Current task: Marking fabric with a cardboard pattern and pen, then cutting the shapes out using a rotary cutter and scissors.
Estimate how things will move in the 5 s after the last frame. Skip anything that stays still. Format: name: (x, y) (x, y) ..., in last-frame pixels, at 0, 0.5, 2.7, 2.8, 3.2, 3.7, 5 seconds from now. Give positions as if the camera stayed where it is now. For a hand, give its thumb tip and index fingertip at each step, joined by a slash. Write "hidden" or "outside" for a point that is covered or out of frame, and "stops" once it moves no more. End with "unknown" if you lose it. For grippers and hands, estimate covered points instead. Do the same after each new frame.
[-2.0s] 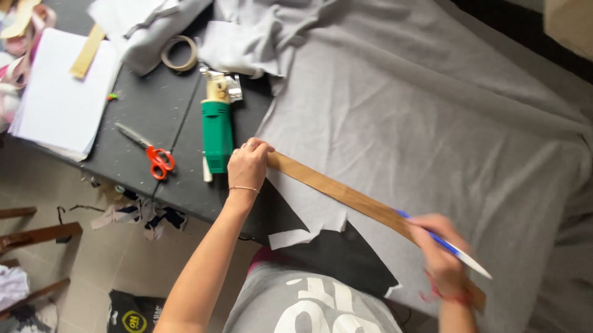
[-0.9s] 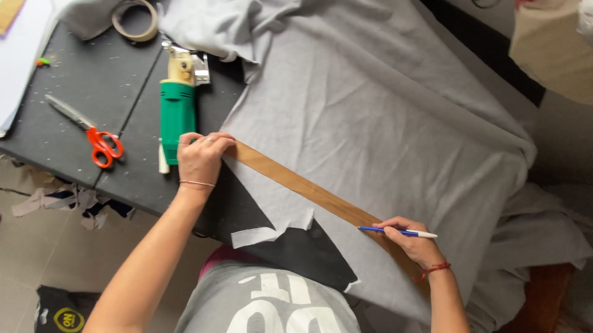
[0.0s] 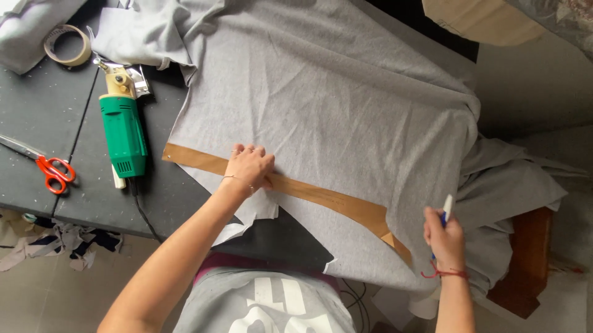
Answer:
brown cardboard pattern: (296, 189) (241, 159) hidden hidden hidden hidden hidden
blue pen with white cap: (443, 220) (334, 165) (324, 160) stops
green electric rotary cutter: (121, 122) (121, 122) (110, 119) (112, 114) (107, 152) (85, 165) (130, 152)
left hand: (270, 184)/(268, 170) (210, 183)/(219, 179) unknown
right hand: (429, 210)/(430, 227) (326, 168)/(333, 147) (73, 154)/(111, 128) (82, 138)/(117, 112) (74, 146)/(120, 139) (32, 122)/(83, 128) (94, 103)/(116, 114)

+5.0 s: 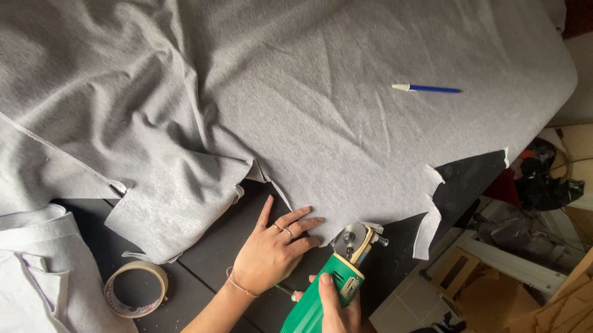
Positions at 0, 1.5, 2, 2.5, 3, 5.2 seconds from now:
green electric rotary cutter: (337, 281) (383, 264) (388, 310) outside outside hidden
left hand: (309, 244)/(317, 241) (320, 245)/(329, 245) (343, 311)/(358, 303) unknown
right hand: (274, 293)/(280, 274) (345, 274)/(337, 269) (386, 300)/(376, 287) outside/(546, 296) outside outside/(547, 324)

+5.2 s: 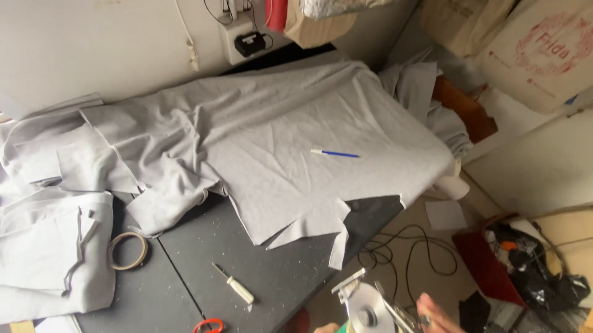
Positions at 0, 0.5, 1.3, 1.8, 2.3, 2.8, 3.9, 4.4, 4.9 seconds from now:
green electric rotary cutter: hidden hidden (346, 332) (345, 332) (345, 328) (347, 325) (344, 320) (337, 305) (303, 253)
right hand: (432, 331)/(418, 306) outside/(415, 305) outside/(399, 294) (413, 322)/(394, 287) (413, 310)/(394, 279) (414, 304)/(396, 276) (411, 299)/(395, 271) (368, 293)/(369, 258) (292, 243)/(291, 242)

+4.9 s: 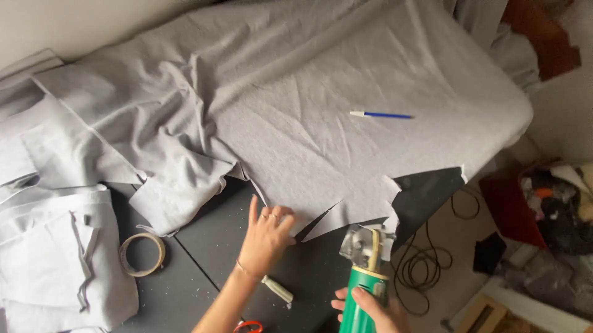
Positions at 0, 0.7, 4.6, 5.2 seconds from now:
green electric rotary cutter: (366, 289) (312, 231) (568, 132) (573, 109)
jagged grey fabric offcut: hidden hidden (456, 145) (439, 155)
left hand: (292, 239)/(291, 220) (276, 197)/(286, 199) (433, 171)/(444, 163) (512, 146)/(509, 114)
right hand: (351, 278)/(344, 265) (300, 217)/(297, 218) (553, 128)/(553, 138) (557, 107)/(544, 112)

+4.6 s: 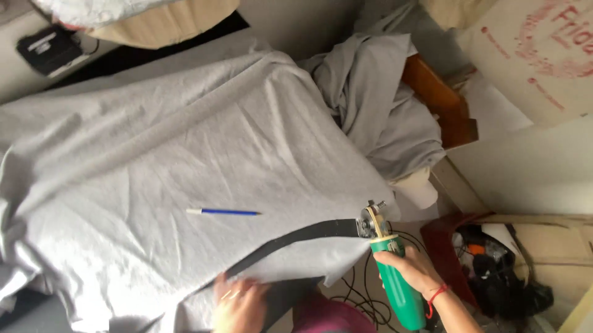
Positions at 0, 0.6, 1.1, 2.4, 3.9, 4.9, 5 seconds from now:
green electric rotary cutter: (391, 261) (404, 230) (400, 196) (351, 199) (243, 227) (353, 257) (336, 243)
jagged grey fabric offcut: (287, 261) (262, 275) (272, 269) (260, 273) (258, 272) (241, 282) (241, 282)
left hand: (253, 295)/(265, 287) (347, 264)/(341, 231) (347, 256)/(349, 228) (309, 251)/(308, 233) (291, 257)/(284, 239) (267, 268)/(256, 249) (266, 278)/(259, 261)
right hand: (375, 256)/(380, 263) (385, 229)/(384, 226) (399, 211)/(393, 203) (339, 213)/(344, 204) (253, 243)/(249, 233) (349, 273)/(353, 283) (340, 265)/(338, 262)

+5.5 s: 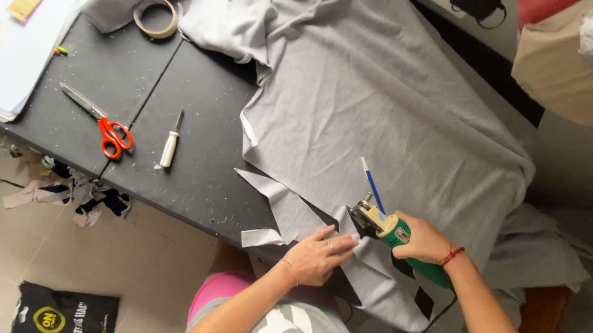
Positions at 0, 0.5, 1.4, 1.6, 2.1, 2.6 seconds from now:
green electric rotary cutter: (400, 238) (375, 214) (317, 169) (299, 157) (263, 134) (391, 245)
long grey fabric strip: (371, 254) (368, 256) (323, 208) (313, 199) (297, 182) (303, 193)
left hand: (331, 267)/(354, 251) (328, 269)/(351, 257) (239, 163)/(235, 145) (237, 161)/(233, 145) (237, 157)/(232, 148) (223, 126)/(208, 124)
right hand: (396, 253)/(388, 234) (374, 232)/(369, 215) (309, 190)/(316, 174) (288, 180)/(297, 161) (249, 154)/(263, 131) (367, 247)/(386, 230)

